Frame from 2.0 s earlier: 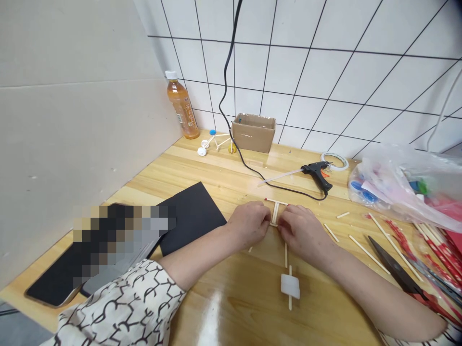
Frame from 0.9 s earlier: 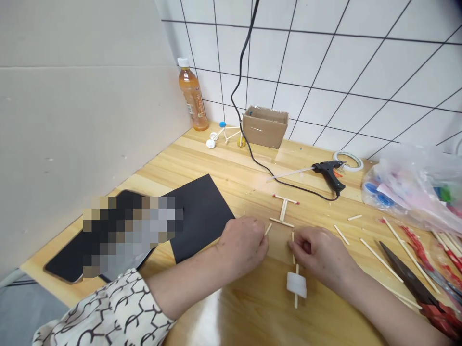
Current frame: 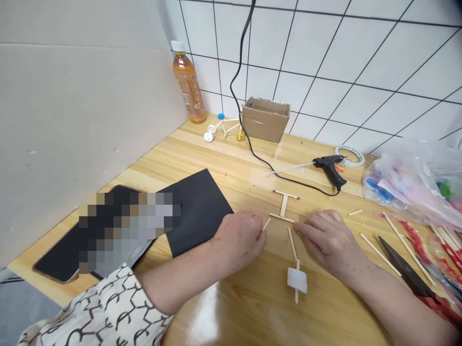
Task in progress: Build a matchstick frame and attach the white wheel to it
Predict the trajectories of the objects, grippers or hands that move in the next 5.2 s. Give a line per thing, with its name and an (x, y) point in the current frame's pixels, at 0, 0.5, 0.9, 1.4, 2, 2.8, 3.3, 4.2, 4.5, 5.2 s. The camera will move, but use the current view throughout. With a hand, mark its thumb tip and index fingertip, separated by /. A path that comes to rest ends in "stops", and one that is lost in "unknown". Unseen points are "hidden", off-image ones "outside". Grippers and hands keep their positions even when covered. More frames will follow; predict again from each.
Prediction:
short wooden stick: (292, 244) (292, 244) (293, 239) (294, 236) (293, 234) (293, 236) (292, 236) (292, 237) (288, 237) (289, 242)
left hand: (261, 230)/(257, 238) (261, 231)/(257, 238) (264, 229)/(258, 236) (264, 229)/(258, 237) (264, 229)/(259, 237) (265, 232)/(258, 238) (267, 214)/(268, 217) (267, 217)/(264, 221) (265, 233)/(258, 239) (266, 229)/(260, 237)
right hand: (302, 230)/(295, 233) (309, 236)/(314, 245) (296, 239)/(304, 254) (296, 234)/(305, 250) (293, 232)/(302, 248) (300, 210)/(299, 216) (297, 220)/(294, 224) (301, 227)/(298, 230) (300, 238)/(299, 245) (297, 242)/(290, 247)

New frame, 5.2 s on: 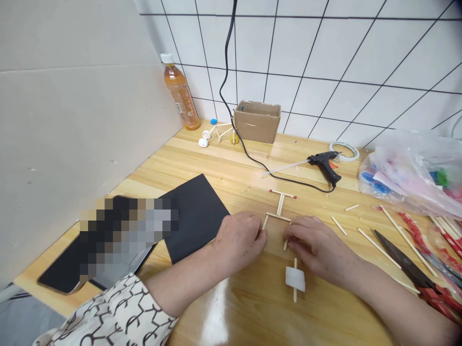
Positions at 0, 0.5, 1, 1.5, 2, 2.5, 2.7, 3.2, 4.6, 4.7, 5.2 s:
short wooden stick: (287, 241) (288, 239) (288, 236) (288, 236) (288, 236) (287, 235) (287, 235) (287, 233) (288, 234) (288, 233) (287, 230)
left hand: (262, 230)/(257, 238) (262, 229)/(256, 238) (262, 236)/(254, 239) (260, 240)/(254, 242) (260, 240)/(254, 242) (260, 240)/(254, 242) (259, 239)/(253, 242) (278, 255)/(283, 258) (282, 253)/(283, 257) stops
right hand: (294, 240)/(287, 246) (293, 238)/(288, 244) (298, 235)/(299, 241) (291, 237)/(298, 245) (290, 237)/(296, 245) (292, 237)/(294, 235) (298, 228)/(294, 229) (299, 222)/(291, 223) (296, 224)/(290, 225) stops

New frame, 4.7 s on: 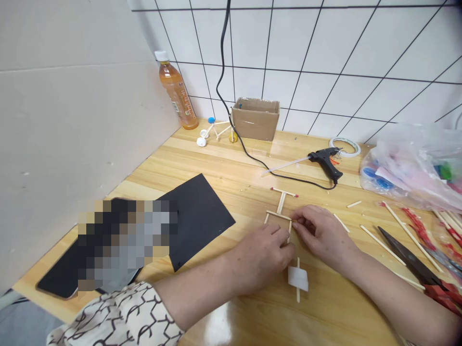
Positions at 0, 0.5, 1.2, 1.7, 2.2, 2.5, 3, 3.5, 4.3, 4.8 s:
left hand: (282, 251)/(284, 256) (282, 250)/(283, 256) (281, 252)/(283, 258) (262, 236)/(256, 238) (257, 232)/(254, 239) (257, 231)/(254, 238) (259, 231)/(254, 237) (254, 236)/(252, 240) (253, 233)/(252, 239) (253, 232)/(252, 239)
right hand: (297, 223)/(291, 223) (297, 223)/(291, 222) (297, 222)/(292, 223) (297, 223)/(292, 222) (297, 223)/(291, 222) (297, 223)/(291, 222) (297, 223)/(291, 223) (286, 214)/(279, 213) (279, 215)/(271, 215) (280, 215)/(271, 215)

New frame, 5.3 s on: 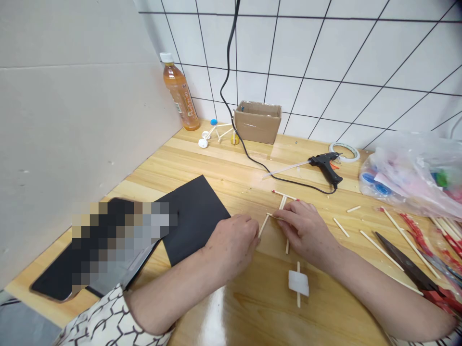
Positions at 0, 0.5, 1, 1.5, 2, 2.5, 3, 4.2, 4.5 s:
short wooden stick: (263, 226) (263, 227) (264, 227) (263, 228) (262, 228) (262, 228) hidden (269, 239) (269, 239)
black hot glue gun: (325, 164) (325, 164) (325, 164) (325, 161) (342, 141) (372, 148) outside hidden hidden
left hand: (254, 235)/(253, 242) (253, 238)/(253, 244) (253, 239)/(253, 244) (253, 238)/(253, 244) (252, 239)/(253, 243) (257, 238)/(255, 238) (259, 224)/(267, 228) unknown
right hand: (280, 219)/(272, 218) (333, 191)/(325, 183) (350, 166)/(350, 157) (323, 174)/(330, 163) (332, 157)/(342, 144) unknown

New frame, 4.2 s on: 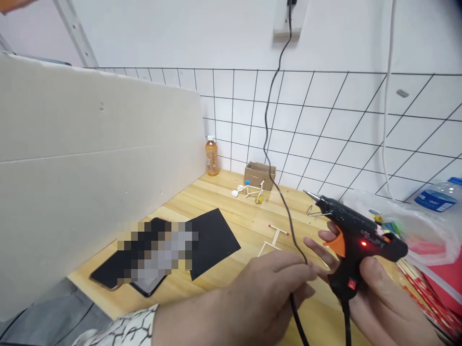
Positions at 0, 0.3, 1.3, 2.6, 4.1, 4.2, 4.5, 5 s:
black hot glue gun: (357, 240) (375, 234) (345, 223) (298, 239) (292, 241) stops
left hand: (310, 291)/(329, 287) (297, 270)/(324, 259) (254, 195)/(259, 192) (249, 273)/(251, 279) (255, 259)/(252, 267) stops
right hand: (363, 253)/(335, 230) (381, 249)/(354, 228) (352, 236)/(336, 228) (299, 250)/(294, 258) (293, 252)/(288, 252) stops

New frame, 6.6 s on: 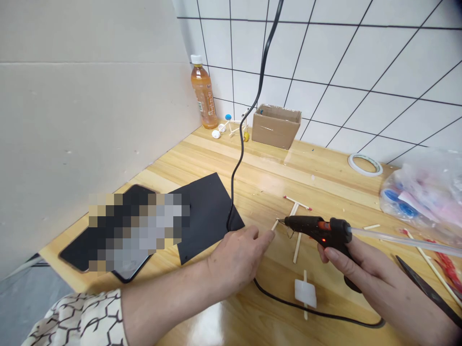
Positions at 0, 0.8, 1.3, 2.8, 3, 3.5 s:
right hand: (324, 250)/(316, 249) (325, 250)/(311, 234) (326, 249)/(314, 245) (325, 250)/(310, 226) stops

